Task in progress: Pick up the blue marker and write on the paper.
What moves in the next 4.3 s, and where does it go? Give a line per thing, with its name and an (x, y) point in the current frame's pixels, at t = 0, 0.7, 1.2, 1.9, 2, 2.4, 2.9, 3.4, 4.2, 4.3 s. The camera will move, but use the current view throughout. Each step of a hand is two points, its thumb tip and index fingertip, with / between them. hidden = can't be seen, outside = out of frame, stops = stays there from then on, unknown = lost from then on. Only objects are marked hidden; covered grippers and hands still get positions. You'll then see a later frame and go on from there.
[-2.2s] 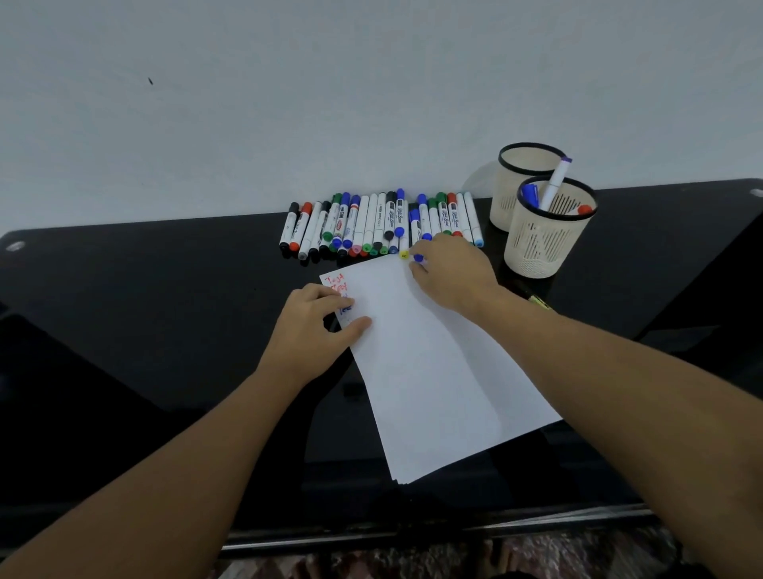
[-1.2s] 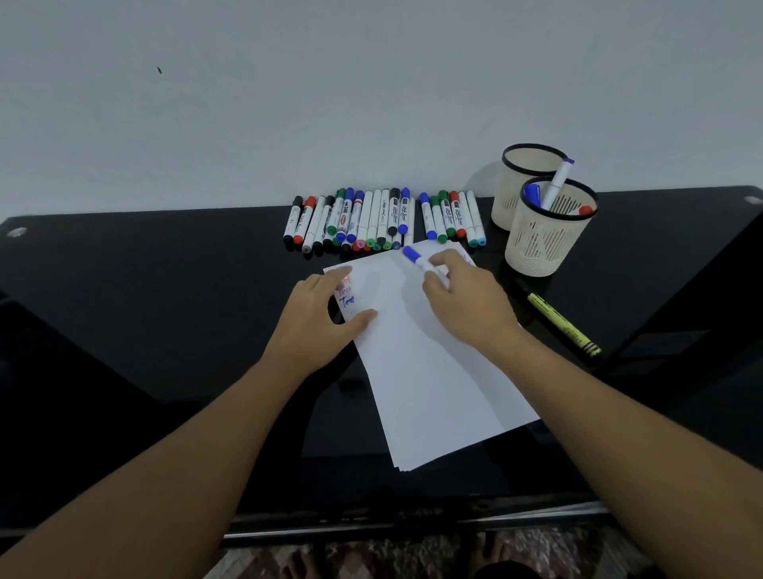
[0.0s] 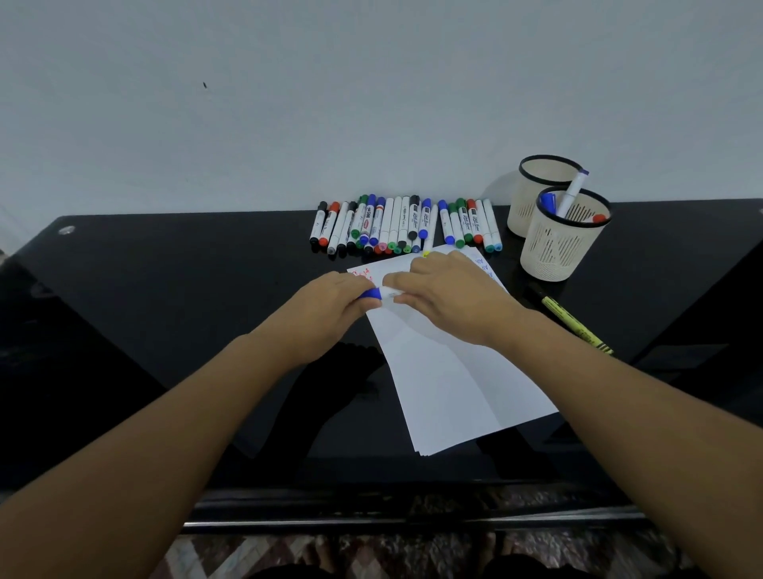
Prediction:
blue whiteboard marker: (393, 293) (420, 257) (425, 275) (437, 302) (449, 285) (423, 291) (416, 299) stops
blue marker cap: (372, 294) (352, 300) (364, 303) (352, 316) (351, 317) (345, 323) stops
left hand: (376, 299)/(373, 301) (365, 305)/(364, 301) (375, 309)/(374, 301) (352, 319)/(367, 301) stops
right hand: (395, 293)/(383, 280) (411, 262)/(414, 256) (425, 259)/(426, 264) (414, 309)/(418, 294) (421, 277)/(412, 282) (390, 291)/(393, 291) (385, 305)/(389, 304) (385, 302)/(384, 310) (388, 305)/(391, 315) (391, 302)/(391, 310)

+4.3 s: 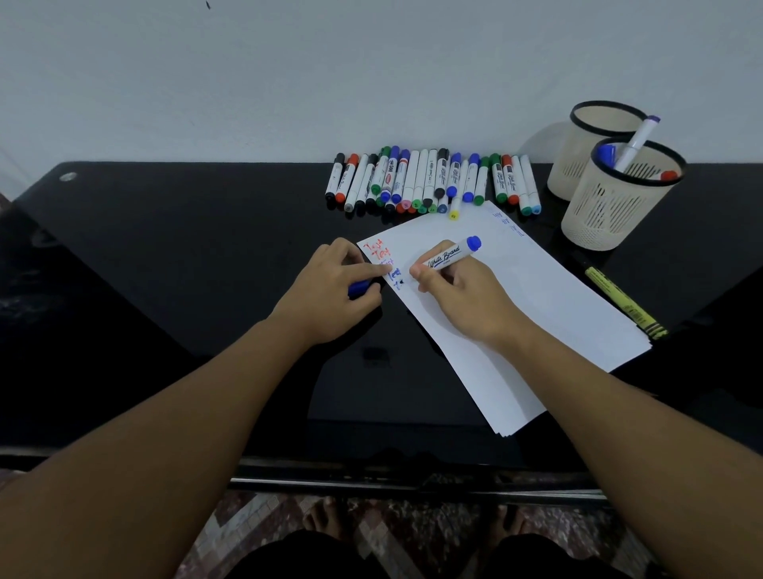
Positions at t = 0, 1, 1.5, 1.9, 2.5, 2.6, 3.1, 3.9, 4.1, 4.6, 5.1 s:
blue whiteboard marker: (442, 259) (443, 259) (445, 257) (459, 250) (448, 252) (458, 254) (413, 264) (416, 270) (422, 264) (459, 225) (640, 153)
blue marker cap: (360, 288) (359, 287) (359, 287) (360, 287) (354, 287) (353, 286) (348, 255) (378, 274) (385, 264) (415, 221) (578, 169)
left hand: (375, 284)/(387, 265) (374, 284)/(386, 264) (374, 284)/(386, 264) (374, 283)/(386, 264) (367, 295)/(359, 272) (365, 293)/(358, 279) (353, 263)/(349, 245) (386, 282)/(389, 266) (395, 270)/(399, 256) (423, 226)/(428, 215) (533, 220)/(528, 178)
right hand: (415, 264)/(415, 274) (416, 263)/(422, 282) (418, 261)/(424, 277) (429, 249)/(427, 250) (444, 240)/(435, 213) (442, 238)/(436, 222) (410, 270)/(397, 250) (412, 274)/(409, 265) (420, 267)/(412, 258) (469, 230)/(473, 196) (694, 132)/(717, 126)

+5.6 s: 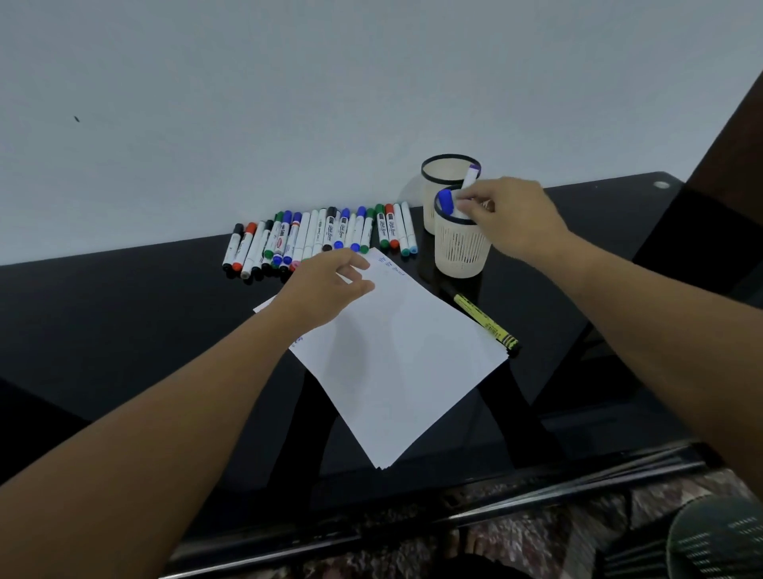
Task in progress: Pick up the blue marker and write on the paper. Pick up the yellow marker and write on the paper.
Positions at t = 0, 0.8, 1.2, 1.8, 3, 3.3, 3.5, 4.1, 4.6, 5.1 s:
white marker with yellow ends: (351, 232) (351, 232) (346, 258) (366, 268) (312, 312) (329, 286) (349, 290) (316, 298) (353, 291) (359, 297)
white cap with yellow tip: hidden hidden hidden (337, 258) (348, 259) (351, 259) (346, 241) (290, 298) (261, 321) (259, 324)
left hand: (372, 279)/(368, 265) (288, 325)/(279, 300) (290, 325)/(281, 302) (292, 325)/(278, 296) (283, 321)/(275, 331) (286, 321)/(283, 333) (287, 309)/(287, 308) (292, 300)/(308, 288) (257, 326)/(260, 320) (247, 343)/(267, 321)
right hand: (465, 196)/(461, 188) (355, 275)/(342, 256) (340, 278)/(351, 270) (365, 277)/(362, 266) (317, 317)/(309, 294) (322, 271)/(326, 268) (329, 252)/(323, 258) (304, 300)/(306, 307) (343, 306)/(324, 289) (312, 297)/(304, 309)

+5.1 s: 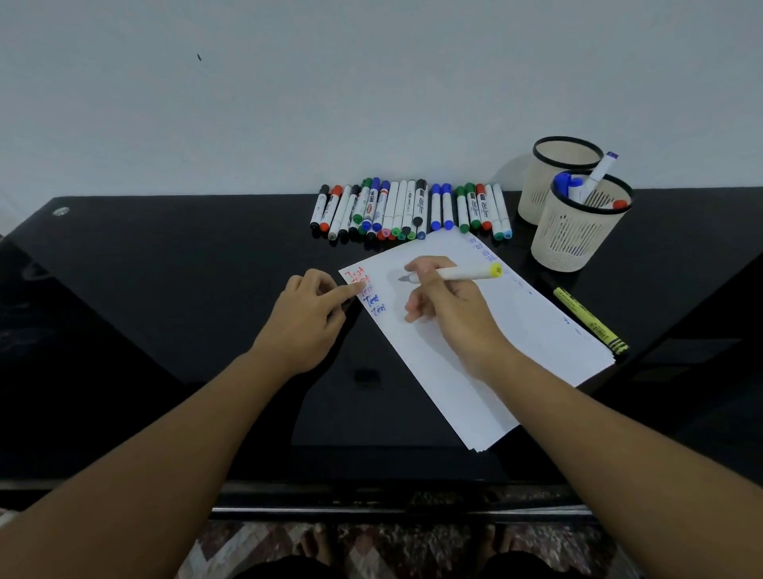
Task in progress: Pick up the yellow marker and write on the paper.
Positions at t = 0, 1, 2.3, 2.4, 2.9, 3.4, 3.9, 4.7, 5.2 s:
white marker with yellow ends: (453, 273) (436, 292) (435, 293) (435, 292) (435, 292) (434, 294) (435, 294) stops
right hand: (420, 264)/(407, 275) (402, 298)/(402, 303) (397, 303)/(400, 308) (397, 303)/(399, 308) (399, 299)/(402, 303) (397, 302)/(399, 307) (398, 301)/(400, 306) (402, 300)/(404, 305) (404, 299)/(405, 304)

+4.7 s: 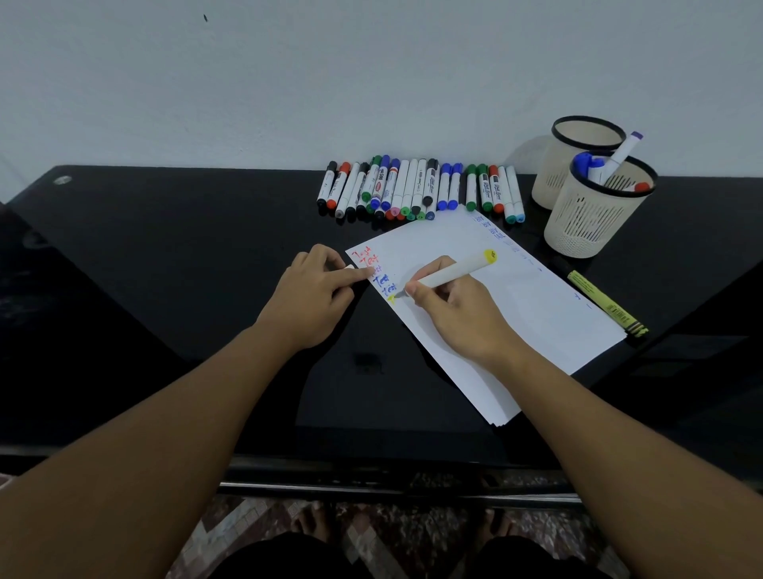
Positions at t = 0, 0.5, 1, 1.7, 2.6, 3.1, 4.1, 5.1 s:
white marker with yellow ends: (448, 273) (450, 274) (449, 273) (465, 268) (443, 272) (426, 269) (472, 209) (653, 161)
white cap with yellow tip: (349, 267) (349, 268) (349, 268) (349, 267) (344, 266) (352, 261) (416, 225) hidden
left hand: (343, 282)/(367, 267) (343, 282)/(366, 268) (344, 283)/(367, 268) (342, 283)/(367, 263) (345, 273)/(347, 261) (355, 269)/(357, 257) (415, 232)/(418, 226) (510, 246)/(506, 229)
right hand: (411, 280)/(413, 286) (413, 280)/(413, 284) (413, 278)/(415, 282) (425, 266)/(425, 268) (430, 259)/(441, 228) (424, 272)/(414, 256) (477, 221)/(525, 161) (660, 151)/(653, 128)

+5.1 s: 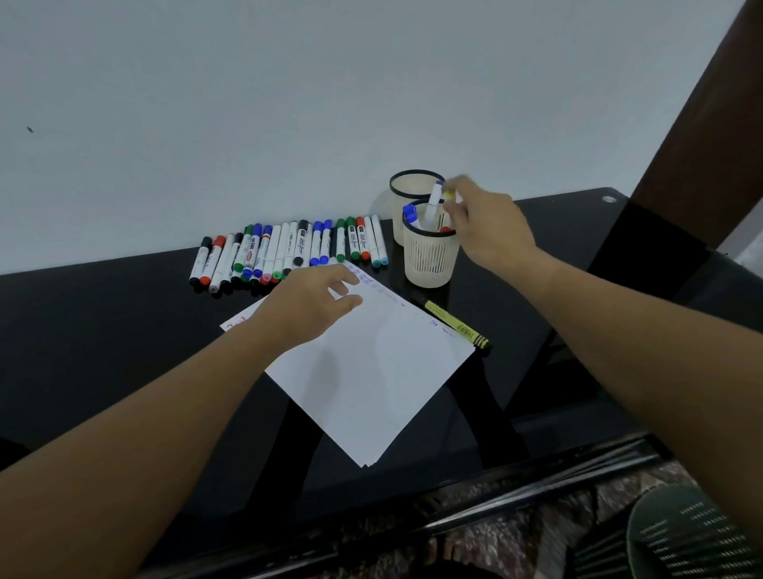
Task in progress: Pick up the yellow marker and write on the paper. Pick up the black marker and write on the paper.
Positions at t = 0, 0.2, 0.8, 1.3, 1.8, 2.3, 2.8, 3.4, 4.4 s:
black whiteboard marker: (300, 242) (300, 242) (300, 242) (300, 242) (299, 244) (308, 250) (284, 313) (277, 301) (273, 301)
left hand: (359, 296)/(356, 280) (351, 294)/(349, 279) (254, 342)/(242, 311) (255, 339)/(243, 311) (253, 337)/(242, 309) (252, 337)/(243, 308) (253, 336)/(245, 305) (244, 331)/(241, 322) (239, 332)/(231, 350)
right hand: (453, 199)/(447, 182) (442, 194)/(443, 170) (315, 297)/(306, 273) (285, 287)/(273, 264) (299, 262)/(298, 256) (312, 254)/(307, 249) (314, 284)/(300, 296) (262, 295)/(254, 317) (261, 293)/(254, 310)

